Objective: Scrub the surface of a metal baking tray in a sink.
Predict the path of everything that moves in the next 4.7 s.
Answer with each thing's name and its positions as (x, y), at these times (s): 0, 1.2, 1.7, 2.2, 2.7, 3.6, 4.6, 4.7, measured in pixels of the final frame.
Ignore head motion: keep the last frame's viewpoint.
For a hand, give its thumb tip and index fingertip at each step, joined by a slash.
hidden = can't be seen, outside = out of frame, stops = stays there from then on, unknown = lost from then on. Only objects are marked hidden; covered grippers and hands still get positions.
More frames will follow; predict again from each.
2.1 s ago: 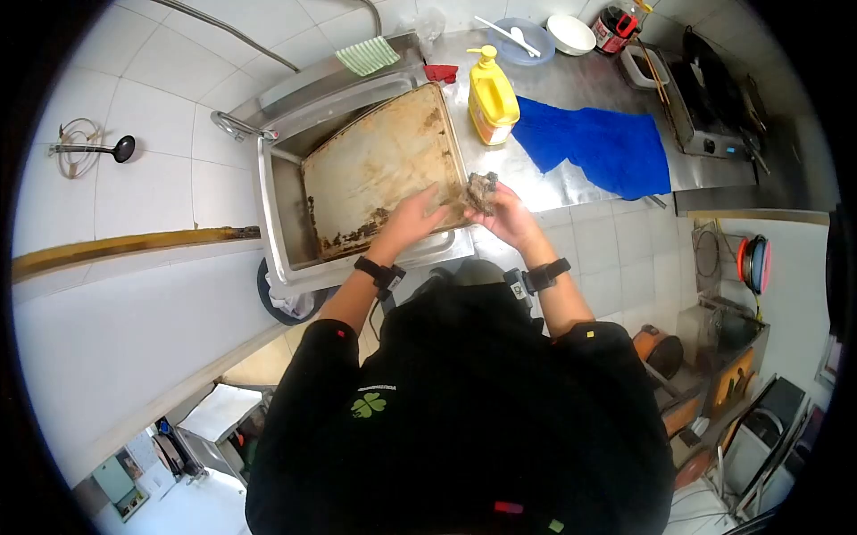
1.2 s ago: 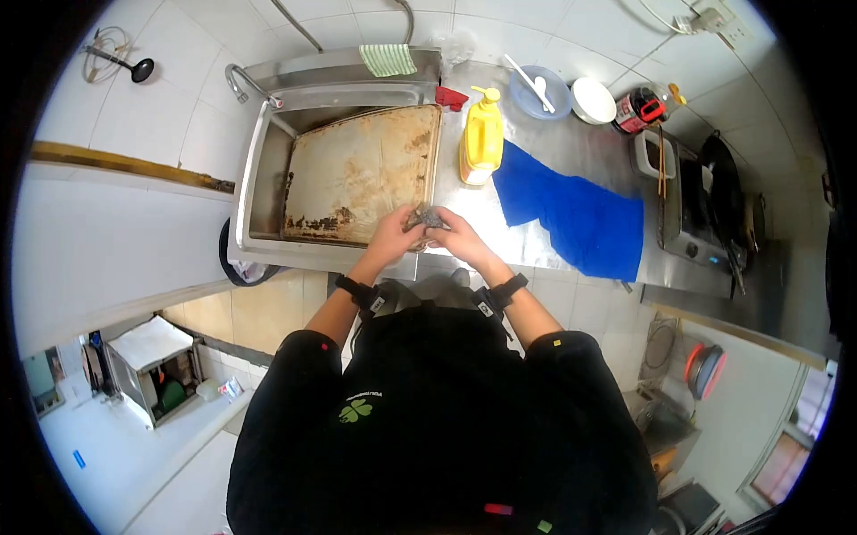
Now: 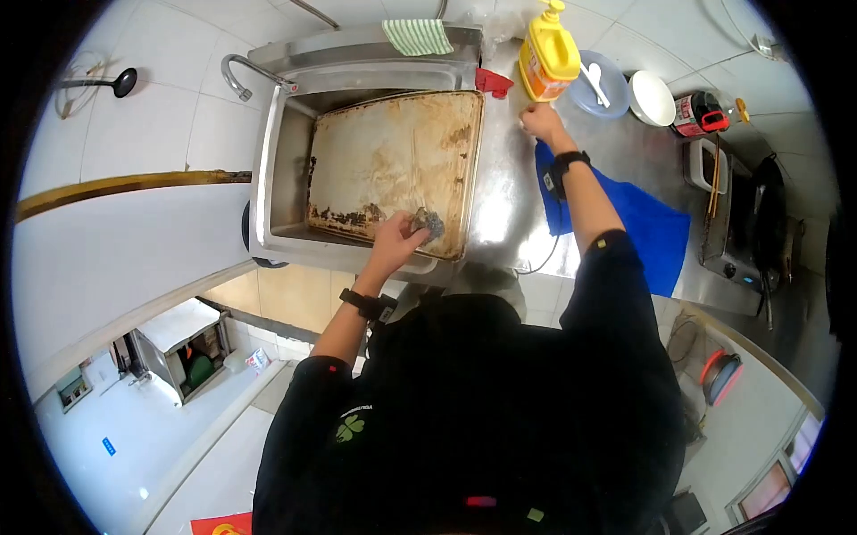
steel wool scrubber: (427, 223) (463, 171) (464, 170) (467, 157) (467, 160) (469, 163) (469, 186) (469, 176)
left hand: (433, 229)/(421, 222) (466, 240)/(440, 178) stops
right hand: (531, 112)/(529, 116) (463, 178)/(474, 164) (461, 171)/(471, 158) (465, 160)/(475, 150) (460, 161)/(477, 153) (459, 164)/(476, 160) (461, 186)/(476, 181) (460, 176)/(475, 170)

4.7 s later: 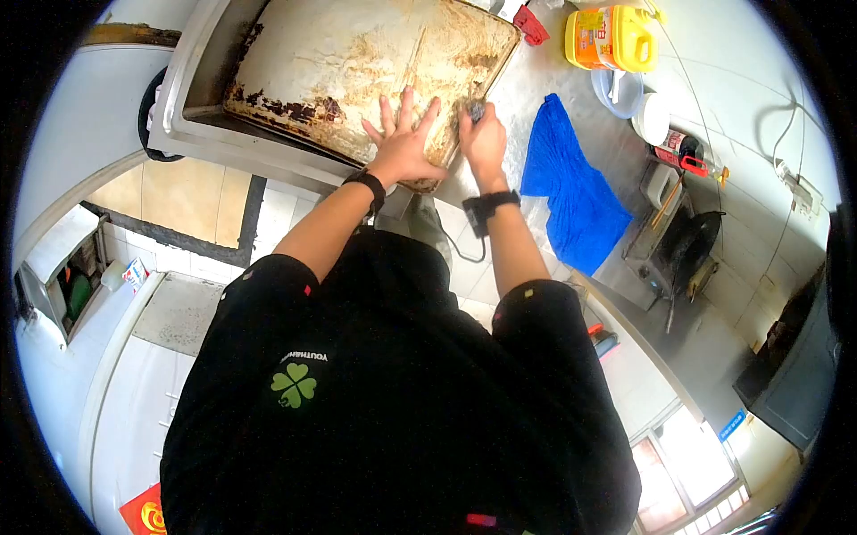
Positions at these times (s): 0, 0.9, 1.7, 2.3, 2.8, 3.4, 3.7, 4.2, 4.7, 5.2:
steel wool scrubber: (475, 111) (483, 97) (465, 127) (487, 87) (489, 81) (476, 107) (488, 82) (488, 83) (478, 97) (473, 105)
right hand: (467, 108)/(484, 107) (475, 97)/(499, 96) (449, 128)/(479, 130) (471, 84)/(496, 99) (472, 79)/(496, 98) (459, 102)/(479, 125) (470, 77)/(492, 105) (469, 77)/(491, 105) (462, 93)/(482, 115) (458, 104)/(479, 127)

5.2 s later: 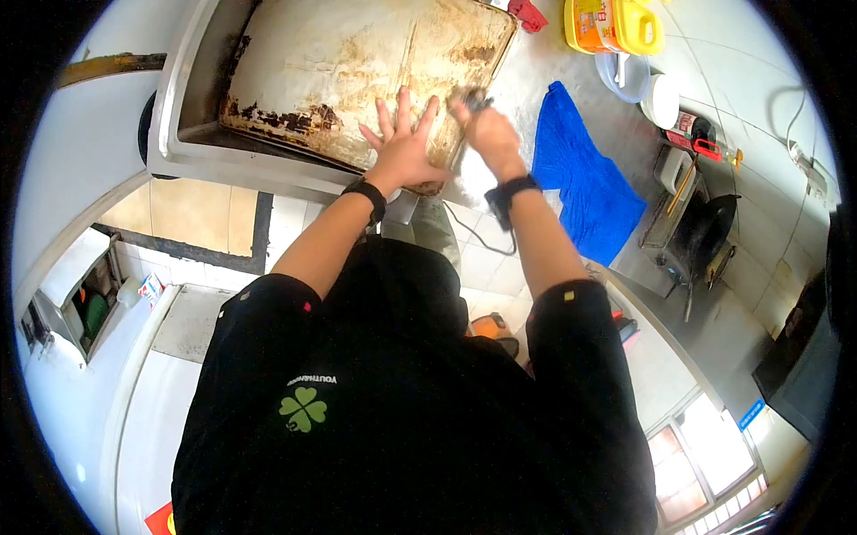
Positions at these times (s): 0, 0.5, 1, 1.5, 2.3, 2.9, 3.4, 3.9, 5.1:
steel wool scrubber: (474, 100) (470, 112) (468, 109) (473, 99) (466, 112) (477, 83) (502, 67) hidden (475, 105)
right hand: (457, 100)/(483, 122) (450, 112)/(479, 131) (452, 108)/(483, 129) (456, 100)/(486, 119) (452, 114)/(481, 133) (463, 85)/(486, 110) (515, 90)/(531, 86) (607, 336)/(645, 246) (468, 102)/(492, 112)

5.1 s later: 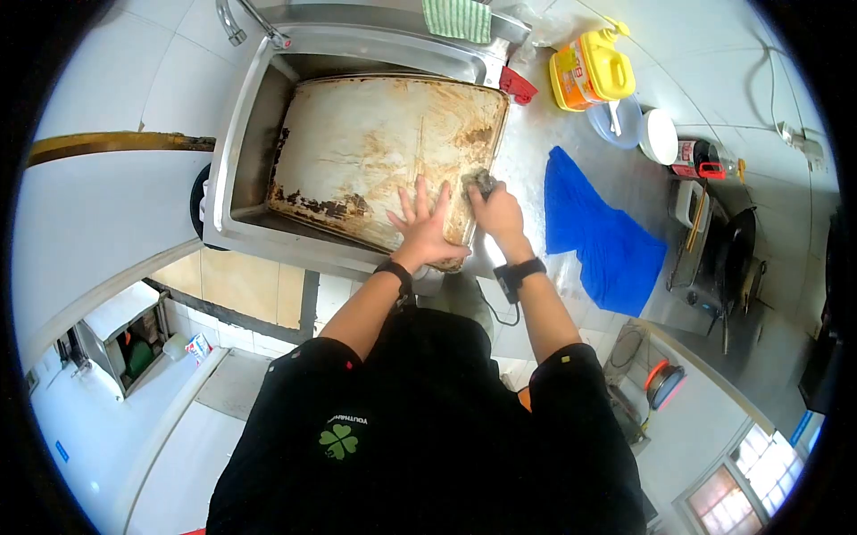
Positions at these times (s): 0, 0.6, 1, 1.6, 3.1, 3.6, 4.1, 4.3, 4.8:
steel wool scrubber: (481, 183) (484, 149) (489, 117) (482, 138) (491, 96) (474, 101) (465, 124) (466, 123) (455, 183)
right hand: (473, 182)/(497, 187) (477, 142)/(501, 159) (486, 108)/(508, 125) (482, 128)/(503, 146) (487, 90)/(506, 100) (482, 101)/(484, 84) (472, 140)/(467, 121) (473, 124)/(471, 105) (464, 191)/(450, 166)

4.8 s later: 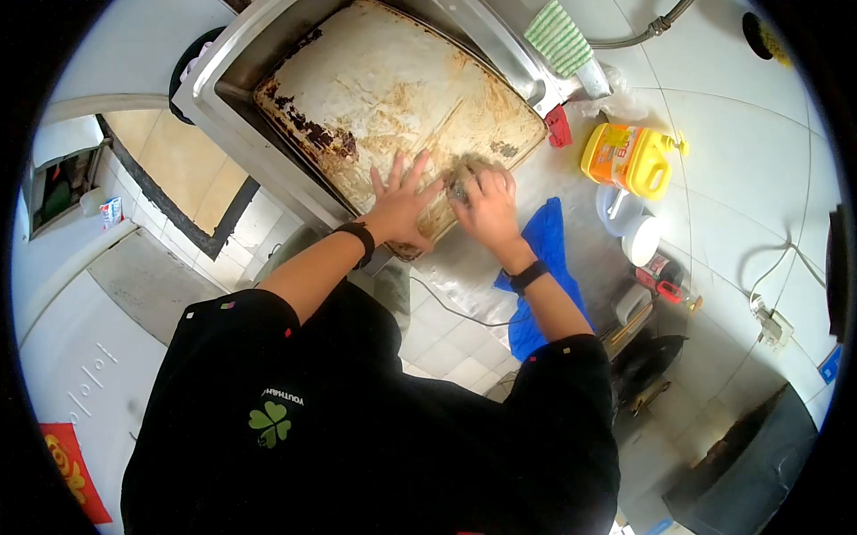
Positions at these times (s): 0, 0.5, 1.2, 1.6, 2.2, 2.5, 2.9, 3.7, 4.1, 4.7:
steel wool scrubber: (463, 181) (457, 195) (492, 148) (485, 157) (496, 151) (492, 152) (499, 149) (499, 143) (497, 145) (486, 162)
right hand: (466, 193)/(470, 163) (466, 212)/(464, 179) (503, 151)/(503, 140) (495, 160)/(495, 151) (509, 147)/(512, 145) (502, 154)/(505, 150) (504, 149)/(513, 145) (505, 145)/(511, 141) (500, 151)/(508, 144) (496, 164)/(501, 158)

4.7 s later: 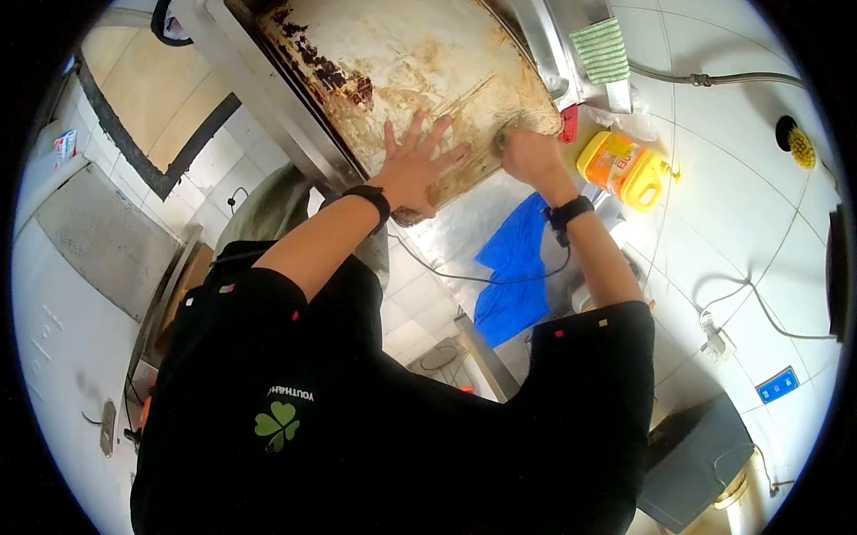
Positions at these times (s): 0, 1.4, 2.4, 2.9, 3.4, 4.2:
steel wool scrubber: (503, 140) (514, 125) (506, 133) stops
right hand: (515, 145)/(518, 140) (526, 128)/(531, 126) (520, 135)/(525, 131) (527, 125)/(531, 123) (526, 128)/(534, 127) (523, 130)/(527, 126)

